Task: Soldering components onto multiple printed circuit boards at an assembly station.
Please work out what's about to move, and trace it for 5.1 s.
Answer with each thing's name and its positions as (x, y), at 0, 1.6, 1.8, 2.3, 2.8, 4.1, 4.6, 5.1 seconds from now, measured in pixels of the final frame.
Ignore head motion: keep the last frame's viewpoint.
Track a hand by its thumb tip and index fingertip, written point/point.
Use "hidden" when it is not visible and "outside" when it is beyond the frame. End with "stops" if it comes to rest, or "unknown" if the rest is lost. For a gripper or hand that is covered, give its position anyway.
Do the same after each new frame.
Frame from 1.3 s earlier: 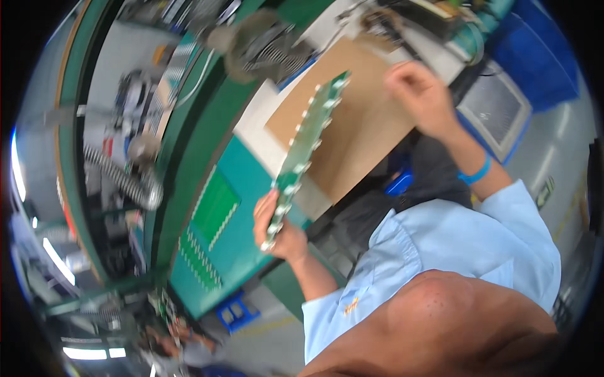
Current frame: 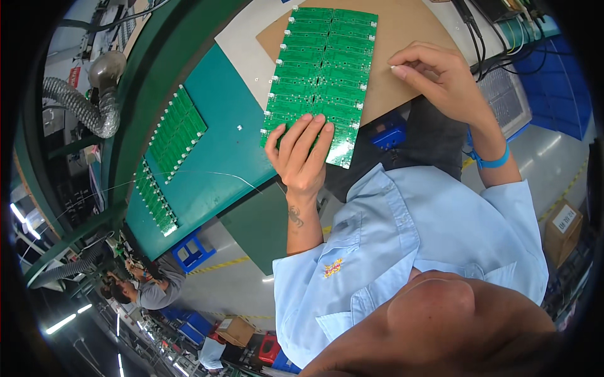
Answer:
green circuit board panel: (321, 80) (327, 82) (326, 83) (322, 57) (325, 99) (327, 79) (320, 80) (312, 77)
small white connector: (240, 127) (240, 127) (240, 127) (240, 127) hidden (370, 49) hidden hidden
left hand: (328, 132)/(333, 126) (335, 134)/(340, 132) (335, 133)/(339, 131) (336, 131)/(340, 123) (334, 132)/(337, 126) (337, 132)/(339, 128) (327, 136)/(329, 133) (285, 144)/(248, 148)
right hand: (402, 73)/(396, 71) (385, 75)/(376, 69) (386, 73)/(378, 65) (277, 114)/(280, 110) (258, 86)/(258, 83) (381, 50)/(381, 45) (370, 18)/(377, 23) (393, 13)/(379, 16)

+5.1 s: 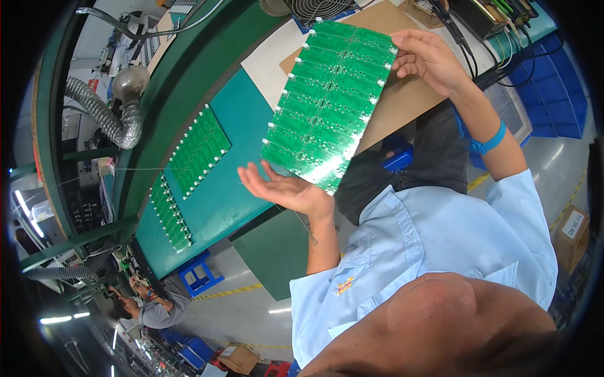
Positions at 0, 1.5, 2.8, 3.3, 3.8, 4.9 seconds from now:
green circuit board panel: (330, 99) (261, 178) (302, 154) hidden hidden (373, 80)
brown cardboard sheet: (396, 99) (365, 82) (337, 116) (340, 110) (340, 107) (390, 103)
left hand: (306, 160)/(273, 160) (227, 239)/(223, 215) (257, 144)/(299, 113) (283, 138)/(313, 119) (292, 145)/(306, 120) (388, 168)/(367, 111)
right hand: (395, 42)/(384, 45) (401, 122)/(380, 94) (381, 154)/(359, 121) (380, 132)/(359, 119) (376, 130)/(354, 118) (404, 128)/(383, 131)

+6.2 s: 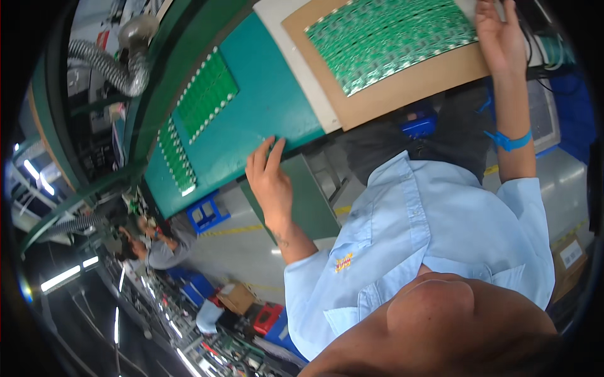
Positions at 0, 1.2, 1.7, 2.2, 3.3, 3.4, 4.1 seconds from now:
black soldering iron: hidden (484, 83) (485, 87) (514, 111) (472, 114) stops
thin solder wire: hidden (234, 143) (207, 174) (203, 72) (194, 66) (194, 66) (199, 59)
left hand: (276, 168)/(283, 143) (428, 119)/(428, 115) (409, 115)/(416, 108) (395, 63)/(394, 59) (378, 70)/(376, 69) (378, 70)/(376, 69) (384, 65)/(384, 64)
right hand: (509, 12)/outside (452, 117)/(470, 82) (462, 109)/(473, 78) (498, 128)/(513, 102) (456, 129)/(465, 107) stops

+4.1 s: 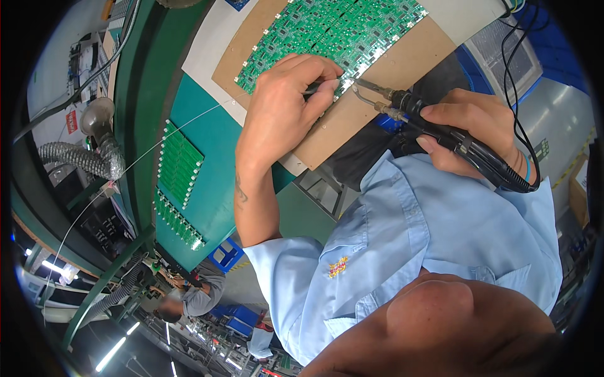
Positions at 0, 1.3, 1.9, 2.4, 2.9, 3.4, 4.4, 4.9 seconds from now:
black soldering iron: (439, 127) (437, 131) (419, 143) (417, 141) (419, 146) (431, 145) outside outside
thin solder wire: (151, 149) (152, 193) (157, 202) (155, 194) (156, 196) (153, 196) (128, 232) (128, 232)
left hand: (328, 86)/(328, 85) (309, 98)/(308, 96) (319, 100)/(321, 95) (323, 99)/(324, 94) (323, 101)/(325, 97) (322, 99)/(327, 93) (273, 142)/(246, 116) (240, 138)/(237, 109)
right hand: (426, 141)/(426, 114) (429, 144)/(426, 123) (415, 153)/(407, 130) (410, 150)/(402, 130) (414, 156)/(406, 133) (421, 152)/(416, 130) outside outside

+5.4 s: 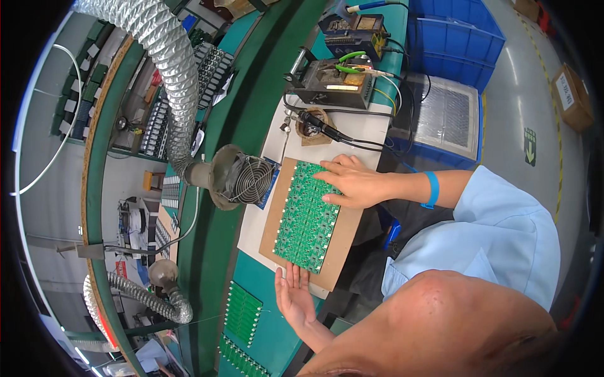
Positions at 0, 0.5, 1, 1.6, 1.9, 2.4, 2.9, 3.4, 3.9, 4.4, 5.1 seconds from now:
green circuit board panel: (308, 217) (308, 235) (302, 247) (292, 261) (283, 266) (278, 270) (268, 281) (264, 279) (255, 257) (259, 253) (250, 246)
left hand: (280, 281)/(280, 269) (289, 288)/(285, 277) (290, 299)/(280, 286) (286, 313)/(275, 300) (281, 317)/(270, 306) (281, 322)/(269, 310) (278, 322)/(265, 314) (258, 300)/(254, 292) (228, 291)/(226, 286) (240, 281)/(239, 276) (241, 328)/(236, 330)
right hand: (329, 198)/(320, 178) (328, 197)/(317, 184) (317, 193)/(308, 189) (315, 182)/(312, 182) (316, 181)/(313, 181) (318, 182)/(317, 183) (337, 173)/(331, 174) (403, 195)/(393, 194) (418, 214)/(409, 214) (402, 218)/(394, 216) (397, 210)/(389, 207)

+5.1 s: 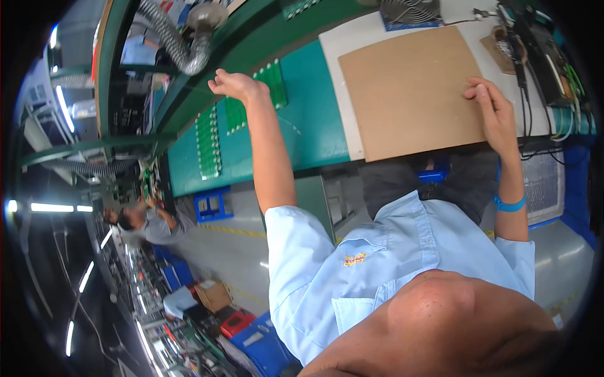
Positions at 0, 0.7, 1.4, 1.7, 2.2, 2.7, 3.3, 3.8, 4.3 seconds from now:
green circuit board panel: (257, 98) (257, 98) (246, 98) (249, 101) (264, 97) (284, 92) (304, 91) (370, 87) (396, 78)
left hand: (220, 72)/(215, 76) (218, 126)/(215, 122) (226, 120)/(225, 113) (226, 121)/(223, 115) (239, 172)/(238, 168) (224, 147)/(227, 142) (238, 117)/(239, 105) (286, 127)/(291, 111) (309, 111)/(311, 97)
right hand: (474, 91)/(467, 83) (303, 91)/(298, 73) (285, 76)/(288, 68) (289, 77)/(289, 70) (300, 63)/(296, 54) (299, 55)/(295, 43) (367, 38)/(362, 18) (461, 91)/(459, 64) (472, 84)/(467, 60)

